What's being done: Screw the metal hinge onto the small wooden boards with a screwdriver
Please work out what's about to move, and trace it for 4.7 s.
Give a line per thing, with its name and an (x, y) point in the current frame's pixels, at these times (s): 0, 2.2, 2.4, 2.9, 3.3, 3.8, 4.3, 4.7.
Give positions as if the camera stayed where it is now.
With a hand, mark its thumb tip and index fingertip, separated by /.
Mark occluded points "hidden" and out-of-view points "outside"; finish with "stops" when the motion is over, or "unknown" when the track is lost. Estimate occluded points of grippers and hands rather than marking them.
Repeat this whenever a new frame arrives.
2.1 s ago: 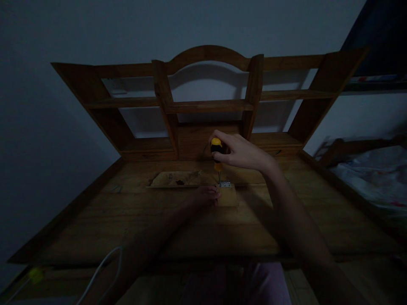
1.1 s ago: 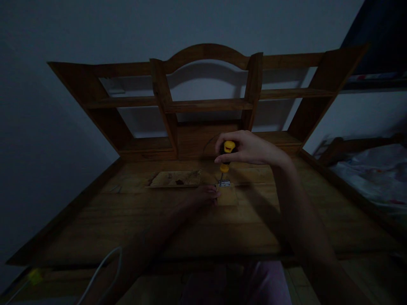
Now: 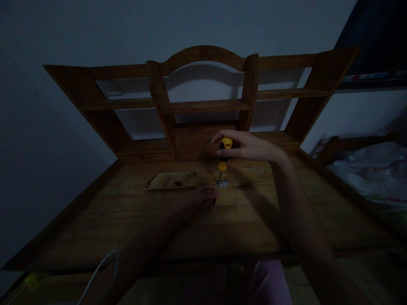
right hand: (220, 154)/(214, 146) (222, 168)/(213, 156) (225, 167)/(209, 152) (209, 156)/(212, 147) (219, 166)/(214, 157) (221, 152)/(214, 147) (217, 152)/(219, 145) (215, 154)/(217, 146)

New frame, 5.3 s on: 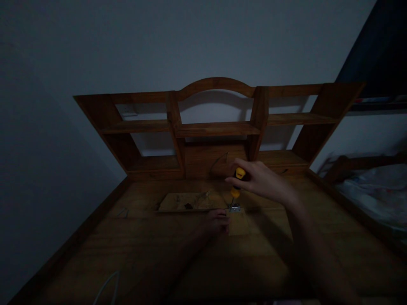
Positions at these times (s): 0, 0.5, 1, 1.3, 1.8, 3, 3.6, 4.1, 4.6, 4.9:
right hand: (230, 180)/(232, 173) (230, 183)/(229, 176) (228, 184)/(231, 177) (240, 191)/(231, 181) (241, 188)/(230, 176) (231, 181)/(233, 176) (232, 183)/(227, 171) (230, 187)/(224, 171) (224, 185)/(224, 173) (226, 195)/(232, 187)

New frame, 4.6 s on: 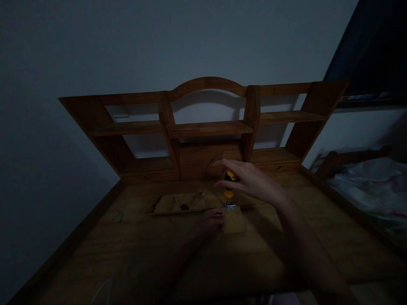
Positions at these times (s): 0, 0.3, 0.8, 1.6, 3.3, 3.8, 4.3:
yellow and black screwdriver: (230, 190) (230, 192) (227, 192) (229, 191) (231, 193) (234, 201) (231, 191)
right hand: (218, 184)/(217, 172) (220, 194)/(225, 186) (233, 197)/(221, 182) (226, 191)/(222, 182) (225, 188)/(228, 178) (231, 207)/(230, 196) (223, 184)/(230, 177)

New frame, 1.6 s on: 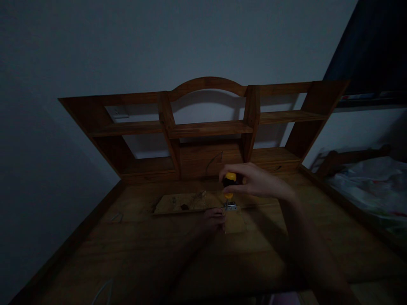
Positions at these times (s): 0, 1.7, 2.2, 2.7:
yellow and black screwdriver: (230, 191) (231, 193) (234, 201) (231, 191)
right hand: (227, 192)/(222, 183) (225, 189)/(228, 178) (232, 207)/(230, 196) (223, 184)/(230, 178)

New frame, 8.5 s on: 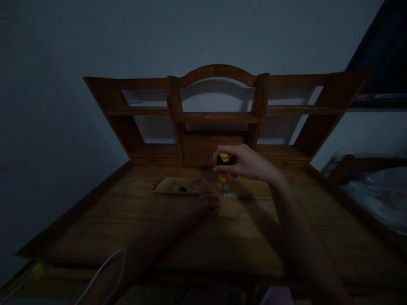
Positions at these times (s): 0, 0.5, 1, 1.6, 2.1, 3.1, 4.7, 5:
right hand: (218, 170)/(216, 164) (227, 168)/(231, 160) (226, 178)/(225, 171) (222, 175)/(227, 162) (210, 167)/(212, 159) (221, 174)/(223, 159) (220, 168)/(225, 158) (217, 163)/(219, 157)

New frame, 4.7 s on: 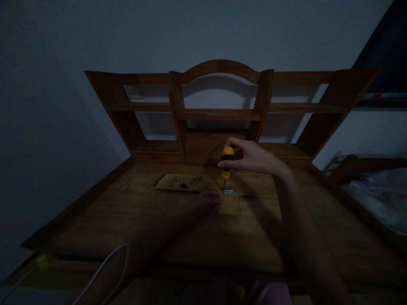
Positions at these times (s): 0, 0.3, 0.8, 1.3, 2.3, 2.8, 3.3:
right hand: (222, 166)/(227, 155) (219, 161)/(221, 155) (232, 168)/(231, 156) (216, 161)/(217, 155) (221, 159)/(222, 156) (233, 164)/(230, 158) (229, 166)/(225, 154)

